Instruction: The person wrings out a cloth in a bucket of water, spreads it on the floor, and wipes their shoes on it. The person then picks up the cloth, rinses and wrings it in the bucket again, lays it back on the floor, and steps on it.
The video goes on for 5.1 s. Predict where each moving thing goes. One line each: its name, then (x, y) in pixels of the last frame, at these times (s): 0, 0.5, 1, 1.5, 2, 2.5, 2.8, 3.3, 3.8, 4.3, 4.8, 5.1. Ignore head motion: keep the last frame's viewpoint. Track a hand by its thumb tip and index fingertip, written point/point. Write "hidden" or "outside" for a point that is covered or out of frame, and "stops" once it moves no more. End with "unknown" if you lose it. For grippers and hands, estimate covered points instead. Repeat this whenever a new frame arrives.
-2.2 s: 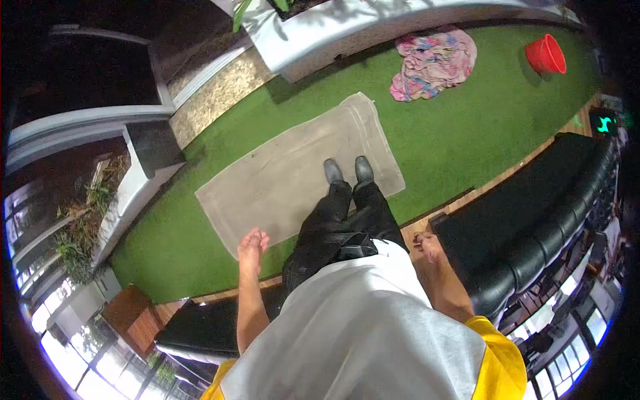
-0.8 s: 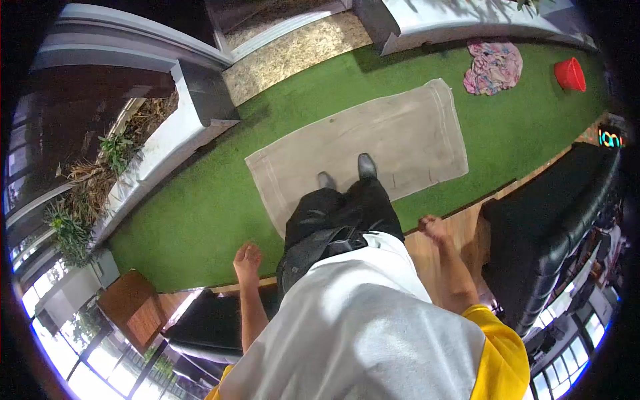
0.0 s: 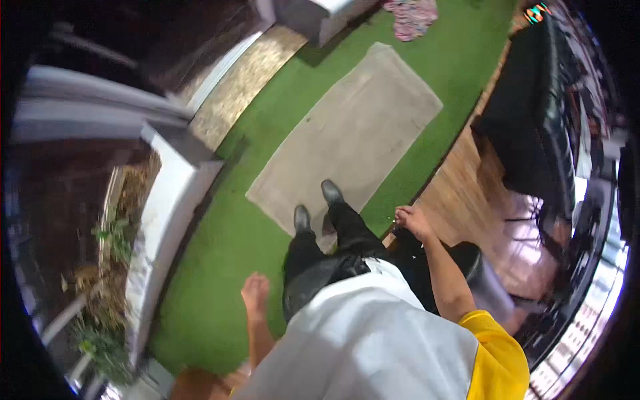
grey-beige towel: (345, 140) (345, 140) (345, 140) (345, 140) (350, 140) (363, 135) (371, 132) (443, 102) (541, 71) (540, 71) (553, 35) (572, 28)
left hand: (256, 277)/(257, 271) (258, 245)/(258, 242) (346, 106)/(342, 105) (337, 101)/(334, 98) (349, 121)/(341, 112) (368, 145)/(367, 141) (381, 107)/(379, 105) (325, 169)/(326, 167) (369, 26)/(368, 25) outside (529, 18)/(526, 27) (535, 20)/(536, 37)
right hand: (400, 213)/(397, 211) (432, 230)/(427, 232) (441, 165)/(437, 165) (396, 161)/(394, 164) (376, 143)/(380, 149) (368, 128)/(364, 135) (392, 127)/(388, 131) (493, 85)/(493, 85) (568, 55)/(568, 57) (574, 50)/(574, 50) unknown

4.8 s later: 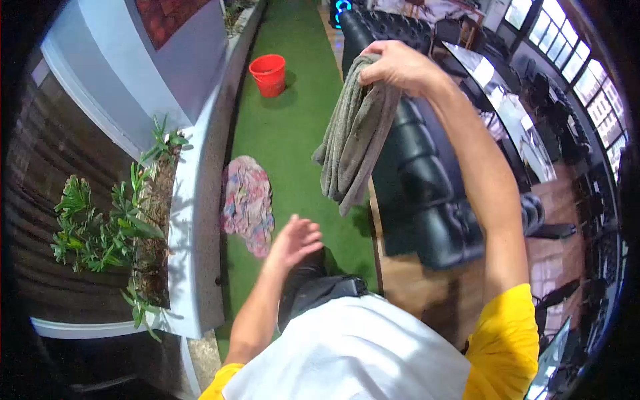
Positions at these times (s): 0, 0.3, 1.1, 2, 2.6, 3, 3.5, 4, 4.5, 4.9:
grey-beige towel: (356, 130) (362, 43) (325, 28) (309, 26) (287, 14) (289, 10) (289, 5) (274, 3) (252, 5) (247, 8)
left hand: (294, 217)/(310, 222) (318, 139)/(345, 149) (311, 110)/(334, 109) (273, 13)/(272, 13) outside outside outside outside outside outside
right hand: (363, 80)/(361, 66) outside outside outside outside outside outside outside/(273, 5) outside (260, 4)/(258, 6)

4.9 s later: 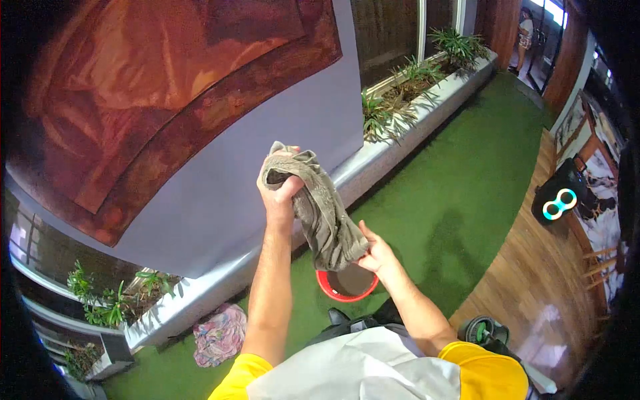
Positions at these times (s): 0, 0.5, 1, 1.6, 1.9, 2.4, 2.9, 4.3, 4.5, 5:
grey-beige towel: (320, 212) (333, 205) (338, 248) (350, 269) (350, 265) (340, 265) (343, 264) (351, 262) (351, 267) (355, 273)
left hand: (297, 179)/(292, 156) (325, 194)/(304, 179) (321, 249)/(330, 247) (343, 266)/(339, 267) (335, 258)/(330, 255) (323, 259)/(321, 257) (334, 267)/(344, 266) (353, 260)/(354, 262) (358, 262)/(357, 262) (355, 263)/(352, 260)
right hand: (362, 226)/(349, 228) (373, 206)/(357, 210) (354, 245)/(346, 234) (355, 277)/(348, 274) (369, 262)/(369, 264) (364, 260)/(357, 264) (346, 256)/(342, 247) (348, 270)/(344, 267) (340, 279)/(338, 276) (347, 290)/(344, 287)

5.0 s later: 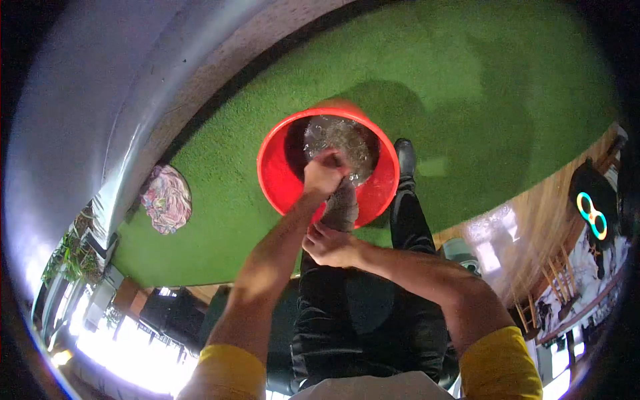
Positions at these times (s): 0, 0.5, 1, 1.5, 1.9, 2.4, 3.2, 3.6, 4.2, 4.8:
grey-beige towel: (341, 205) (303, 226) (301, 277) (291, 330) (327, 255) (340, 216) (252, 386) (222, 384) (239, 381) (156, 365)
left hand: (346, 168)/(340, 155) (267, 229)/(236, 214) (245, 295)/(236, 267) (289, 281)/(306, 274) (346, 217)/(348, 217) (362, 189)/(358, 185) (232, 378)/(225, 365) (231, 390)/(228, 385) (248, 395)/(247, 387) (163, 369)/(166, 366)
right hand: (316, 251)/(313, 239) (353, 212)/(355, 205) (364, 256)/(363, 216) (315, 392)/(301, 393) (305, 327)/(299, 317) (307, 250)/(303, 243) (368, 327)/(387, 299) (315, 334)/(322, 325) (131, 301)/(132, 293) (149, 367)/(150, 362)

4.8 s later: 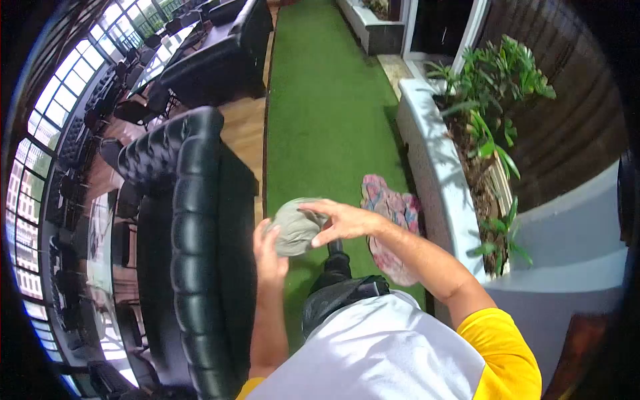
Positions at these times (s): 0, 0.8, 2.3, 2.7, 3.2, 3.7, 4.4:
grey-beige towel: (298, 226) (324, 98) (281, 12) (295, 21) (308, 1) outside (339, 22)
left hand: (275, 233)/(267, 219) (315, 47)/(312, 44) outside outside outside outside (317, 18)/(317, 18)
right hand: (318, 237)/(311, 212) (331, 40)/(328, 47) outside outside outside outside (364, 11)/(364, 12)

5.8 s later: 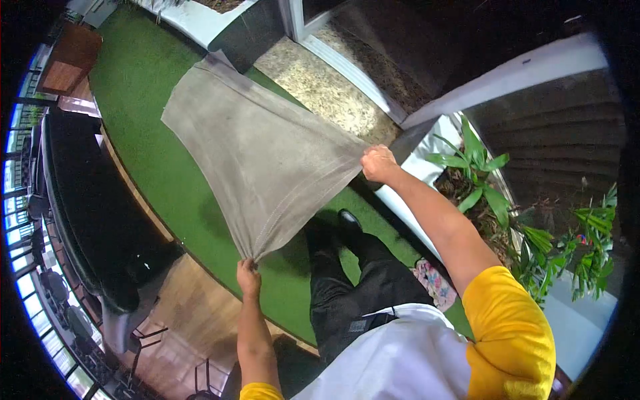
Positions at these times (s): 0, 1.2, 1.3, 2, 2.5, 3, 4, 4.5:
grey-beige towel: (258, 155) (306, 203) (308, 205) (267, 168) stops
left hand: (252, 268)/(253, 261) (317, 290)/(318, 286) (318, 290)/(319, 286) (332, 305)/(328, 300) (332, 360)/(332, 356) (378, 364)/(381, 362) (309, 352)/(313, 353) unknown
right hand: (368, 168)/(370, 166) (395, 233)/(397, 229) (397, 232)/(398, 226) (424, 285)/(426, 282) (437, 265)/(441, 265) (404, 217)/(406, 217) (337, 192)/(341, 195) unknown

